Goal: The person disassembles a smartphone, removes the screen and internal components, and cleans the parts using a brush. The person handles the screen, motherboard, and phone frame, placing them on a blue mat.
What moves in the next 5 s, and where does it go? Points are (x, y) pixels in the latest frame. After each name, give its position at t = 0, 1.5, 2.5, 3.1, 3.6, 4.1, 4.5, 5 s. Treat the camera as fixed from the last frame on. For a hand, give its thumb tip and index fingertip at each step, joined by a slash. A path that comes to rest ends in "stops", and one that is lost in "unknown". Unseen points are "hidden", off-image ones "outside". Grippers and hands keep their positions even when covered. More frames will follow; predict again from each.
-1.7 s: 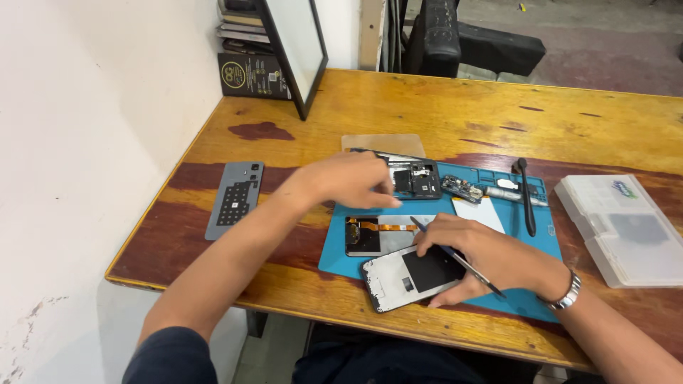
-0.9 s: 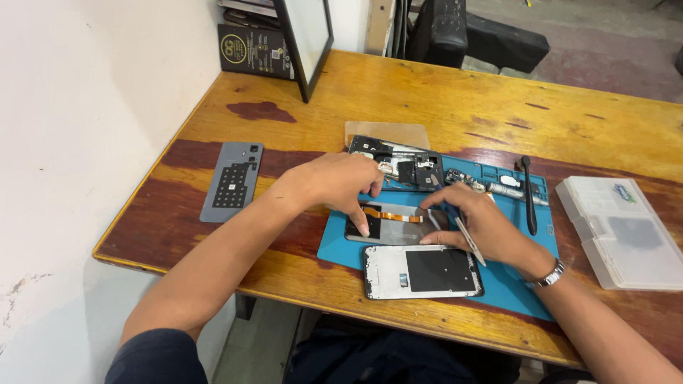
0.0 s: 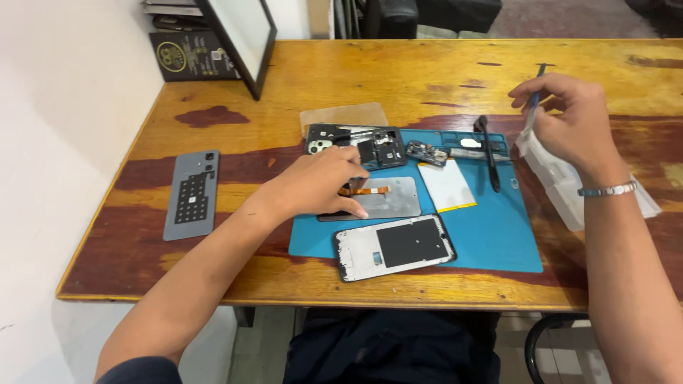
metal tweezers: (534, 100) hidden (523, 170) stops
black cleaning brush: (489, 154) (451, 130) (396, 168) (402, 160) (401, 159) (446, 122) stops
right hand: (528, 107)/(516, 99) (472, 143)/(474, 136) (404, 218)/(406, 175) (407, 220)/(409, 176) (404, 218)/(415, 180) (440, 173)/(457, 156) stops

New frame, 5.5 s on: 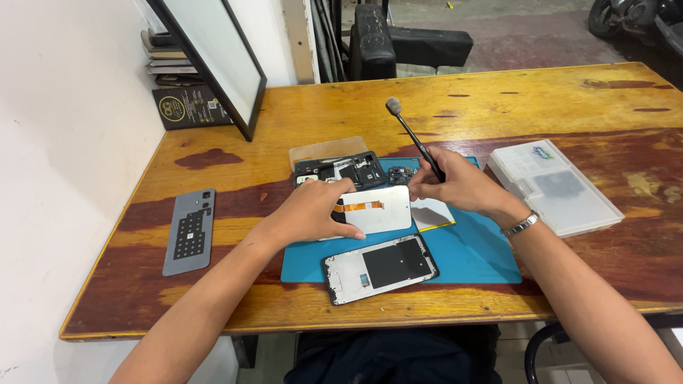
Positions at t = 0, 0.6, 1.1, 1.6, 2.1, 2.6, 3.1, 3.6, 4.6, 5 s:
phone screen with orange flex cable: (363, 212) (364, 211) (363, 209) (358, 193) (344, 174) (328, 178) (328, 179) (329, 180) (338, 201) (328, 218)
black cleaning brush: (417, 140) (413, 139) (421, 134) (429, 135) (384, 191) (382, 213) (382, 213) (392, 211) (372, 227) (380, 220)
left hand: (361, 241)/(351, 196) (363, 240)/(351, 197) (362, 238)/(349, 195) (362, 197)/(357, 198) (332, 154)/(356, 148) (284, 143)/(355, 164) (286, 144)/(354, 166) (287, 145)/(354, 168) (349, 175)/(347, 189) (348, 196)/(335, 209)
right hand: (417, 188)/(431, 175) (412, 189)/(424, 178) (414, 182)/(434, 169) (415, 165)/(438, 171) (392, 200)/(405, 200) (390, 223)/(415, 211) (388, 217)/(409, 211) (398, 216)/(422, 207) (379, 232)/(402, 221) (387, 225)/(416, 219)

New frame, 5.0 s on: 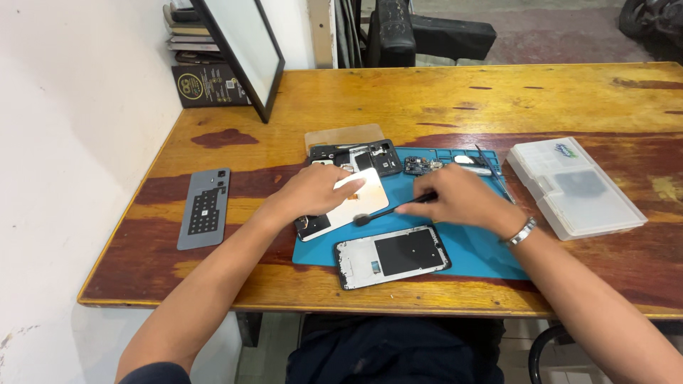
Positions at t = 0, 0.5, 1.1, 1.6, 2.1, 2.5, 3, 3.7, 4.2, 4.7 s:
phone screen with orange flex cable: (341, 204) (342, 204) (344, 203) (343, 204) (344, 205) (342, 205) (340, 207) (340, 204) (342, 200) (349, 175)
black cleaning brush: (395, 208) (405, 203) (400, 204) (420, 194) (408, 202) (370, 219) (422, 187) (416, 203) (421, 196) (438, 162)
left hand: (364, 182)/(349, 195) (366, 183)/(353, 190) (366, 182)/(354, 184) (366, 184)/(351, 189) (367, 186)/(349, 194) (366, 185)/(349, 194) (363, 188)/(347, 198) (367, 192)/(353, 188) (371, 189)/(359, 179) (361, 158)/(348, 164)
right hand: (402, 213)/(431, 209) (412, 208)/(440, 210) (404, 209)/(428, 209) (423, 199)/(441, 193) (415, 206)/(448, 205) (375, 224)/(396, 220) (430, 192)/(459, 188) (418, 202)/(452, 204) (424, 194)/(454, 198) (428, 164)/(449, 176)

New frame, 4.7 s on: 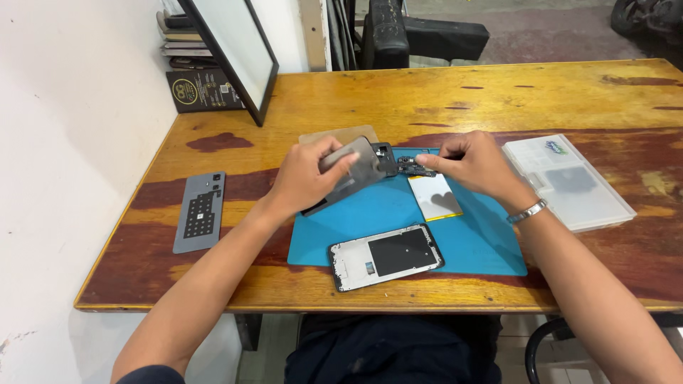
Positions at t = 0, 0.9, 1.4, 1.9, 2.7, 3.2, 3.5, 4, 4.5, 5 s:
black cleaning brush: (430, 161) (410, 153) (418, 154) (405, 152) (407, 163) (393, 169) (386, 182) (383, 186) (378, 185) (372, 199)
left hand: (353, 160)/(341, 166) (357, 186)/(362, 180) (366, 194)/(362, 186) (367, 182)/(368, 192) (320, 134)/(378, 159) (313, 138)/(371, 145) (306, 137)/(369, 143) (304, 138)/(373, 143) (303, 137)/(364, 138) (340, 138)/(367, 160)
right hand: (420, 164)/(441, 175) (415, 153)/(434, 175) (422, 156)/(436, 177) (407, 153)/(430, 178) (399, 162)/(422, 170) (396, 172)/(421, 176) (388, 187)/(416, 197) (384, 188)/(413, 201) (380, 189)/(403, 195) (374, 203)/(399, 198)

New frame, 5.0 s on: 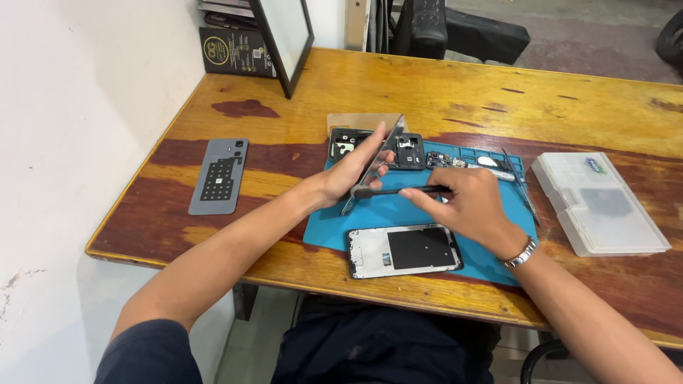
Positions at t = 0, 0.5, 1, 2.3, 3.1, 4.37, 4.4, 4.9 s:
black cleaning brush: (402, 191) (424, 169) (441, 144) (434, 151) (443, 145) (444, 151) (445, 150) (432, 160)
left hand: (381, 124)/(400, 151) (403, 176)/(396, 129) (401, 180)/(413, 158) (398, 147)/(398, 150) (385, 124)/(367, 165) (367, 112)/(400, 147) (366, 112)/(399, 149) (362, 109)/(397, 151)
right hand: (405, 195)/(430, 194) (429, 169)/(448, 179) (445, 146)/(465, 169) (437, 151)/(454, 178) (445, 145)/(462, 173) (447, 150)/(459, 176) (447, 150)/(459, 177) (439, 163)/(453, 184)

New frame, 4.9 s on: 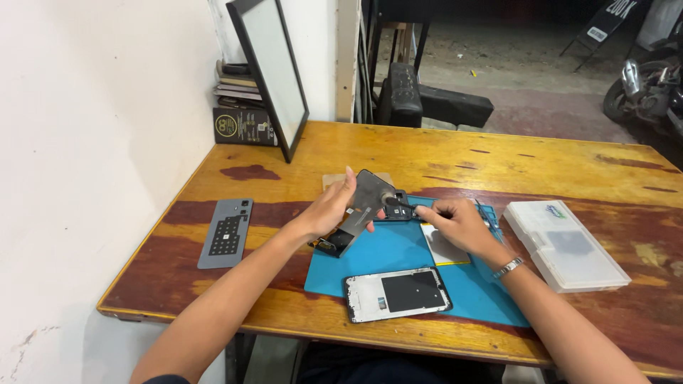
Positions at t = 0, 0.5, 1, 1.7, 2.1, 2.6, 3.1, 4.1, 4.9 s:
phone screen with orange flex cable: (354, 212) (353, 217) (354, 216) (352, 217) (349, 213) (344, 210) (342, 206) (349, 206) (350, 209)
black cleaning brush: (415, 207) (419, 203) (420, 203) (413, 207) (408, 212) (400, 220) (391, 226) (390, 246) (398, 238)
left hand: (349, 167)/(382, 201) (366, 181)/(375, 204) (363, 181)/(367, 202) (359, 180)/(365, 205) (354, 177)/(357, 206) (345, 173)/(356, 198) (342, 169)/(346, 199) (353, 166)/(346, 198) (352, 171)/(354, 201)
right hand: (421, 209)/(435, 228) (420, 204)/(441, 229) (420, 204)/(436, 230) (414, 210)/(434, 224) (404, 223)/(426, 227) (397, 227)/(420, 230) (391, 234)/(415, 231) (391, 251)/(421, 241) (398, 246)/(424, 234)

